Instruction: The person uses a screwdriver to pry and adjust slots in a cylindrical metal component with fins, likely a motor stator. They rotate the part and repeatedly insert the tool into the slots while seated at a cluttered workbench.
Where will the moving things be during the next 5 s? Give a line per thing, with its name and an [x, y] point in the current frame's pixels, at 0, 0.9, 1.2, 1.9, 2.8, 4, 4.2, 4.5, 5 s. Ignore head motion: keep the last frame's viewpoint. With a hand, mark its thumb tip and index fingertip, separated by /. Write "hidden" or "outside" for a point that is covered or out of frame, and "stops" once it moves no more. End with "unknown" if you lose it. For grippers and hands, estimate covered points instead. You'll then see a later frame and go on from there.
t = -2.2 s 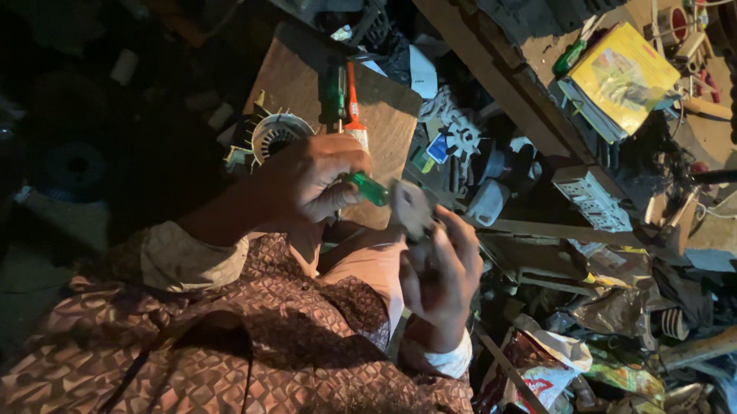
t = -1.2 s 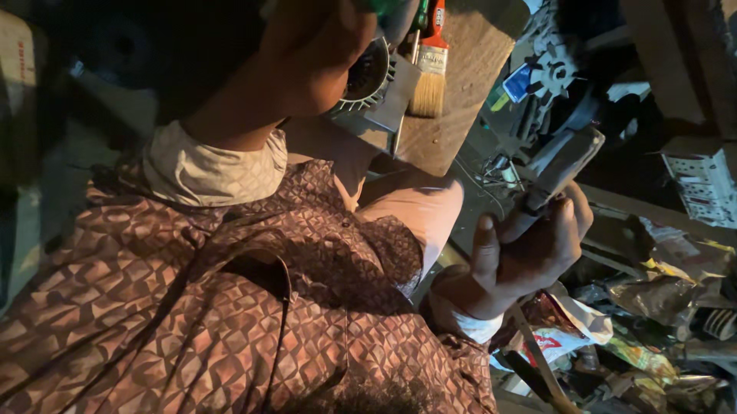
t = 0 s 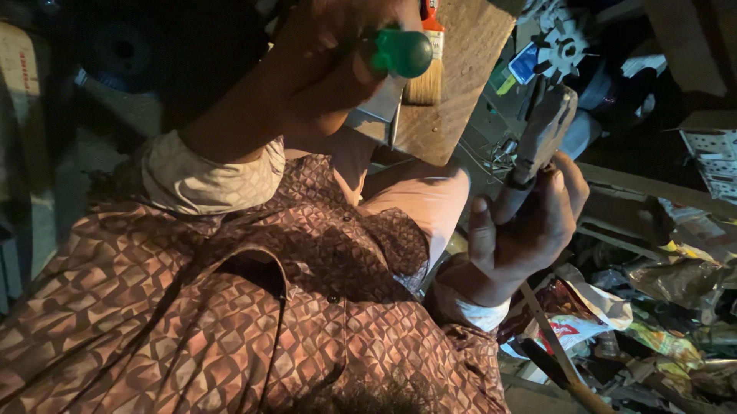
long green-handled screwdriver: [394, 53] [352, 123] [332, 115] [475, 195] [455, 182] [402, 172] [408, 177] [414, 168] [412, 144]
metal pliers: [527, 167] [484, 112] [444, 95] [451, 89] stops
finned cylindrical motor stator: [341, 58] [341, 58] [341, 58] [341, 58] [334, 37] stops
left hand: [390, 66]/[395, 79] [377, 138]/[382, 115] [346, 158]/[373, 122] [282, 64]/[275, 14] outside outside outside/[282, 11] outside/[282, 15] outside/[291, 10]
right hand: [481, 199]/[562, 180] [470, 166]/[511, 123] [442, 131]/[470, 109] [406, 158]/[407, 147] [423, 134]/[418, 116] [384, 127]/[382, 111] [386, 127]/[387, 113] [389, 120]/[390, 107] [376, 95]/[378, 80]

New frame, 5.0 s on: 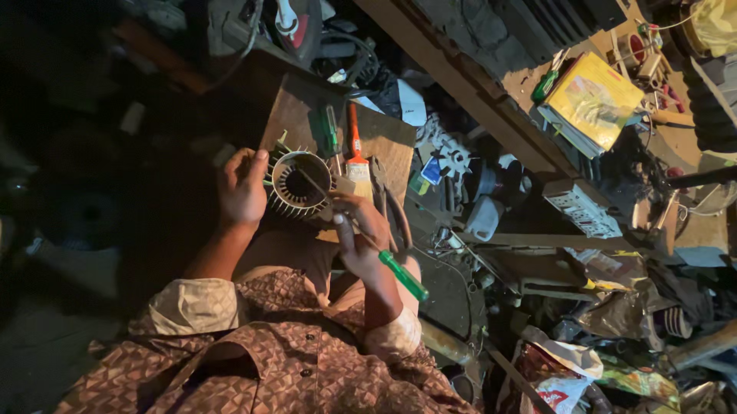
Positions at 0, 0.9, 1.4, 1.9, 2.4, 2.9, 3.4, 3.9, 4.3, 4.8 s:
long green-handled screwdriver: [371, 241] [356, 232] [343, 245] [341, 233] [349, 226] [351, 224] [342, 227] [361, 201] [342, 221] [397, 224]
right hand: [338, 214]/[338, 204] [328, 203]/[325, 196] [316, 216]/[314, 208] [313, 209]/[313, 197] [332, 219]/[338, 211] [321, 213]/[323, 207] [315, 207]/[314, 196] [331, 186]/[326, 176] [316, 209]/[319, 201] [350, 210]/[347, 204]

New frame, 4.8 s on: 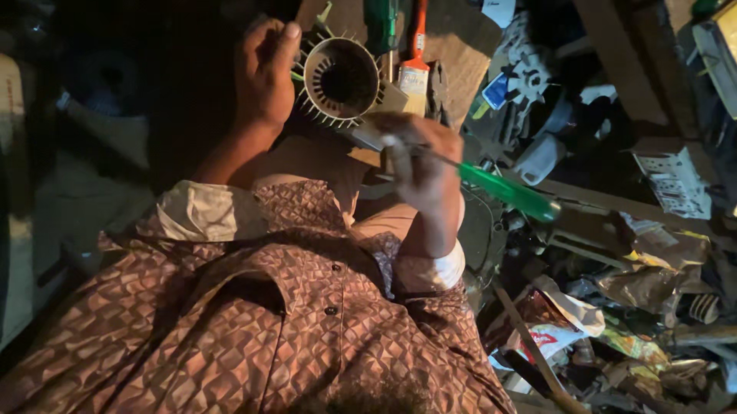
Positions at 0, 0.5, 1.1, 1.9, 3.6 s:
long green-handled screwdriver: [447, 162] [440, 138] [417, 154] [462, 216] [423, 236]
left hand: [290, 29]/[290, 53] [290, 29]/[286, 58] [286, 31]/[285, 60] [282, 31]/[275, 57] [298, 35]/[298, 33]
right hand: [392, 133]/[389, 124] [396, 101]/[393, 90] [378, 118]/[378, 103] [440, 186]/[433, 174] [411, 215]/[408, 202]

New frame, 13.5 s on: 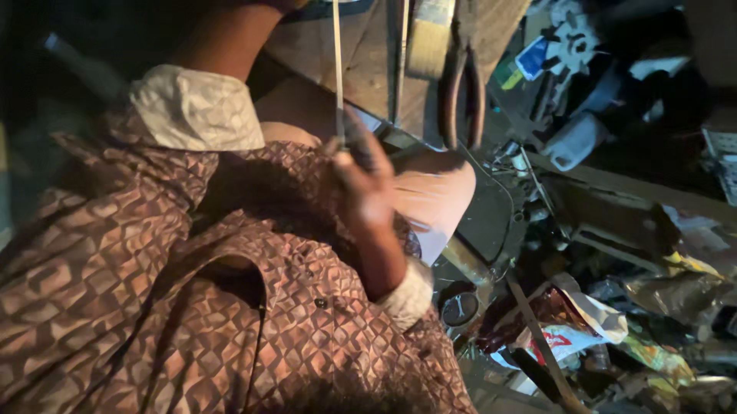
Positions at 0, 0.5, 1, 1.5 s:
long green-handled screwdriver: [340, 109] [330, 110] [312, 90] [312, 79]
right hand: [340, 152]/[341, 122] [324, 143]/[341, 102] [304, 117]/[319, 79] [306, 109]/[299, 90]

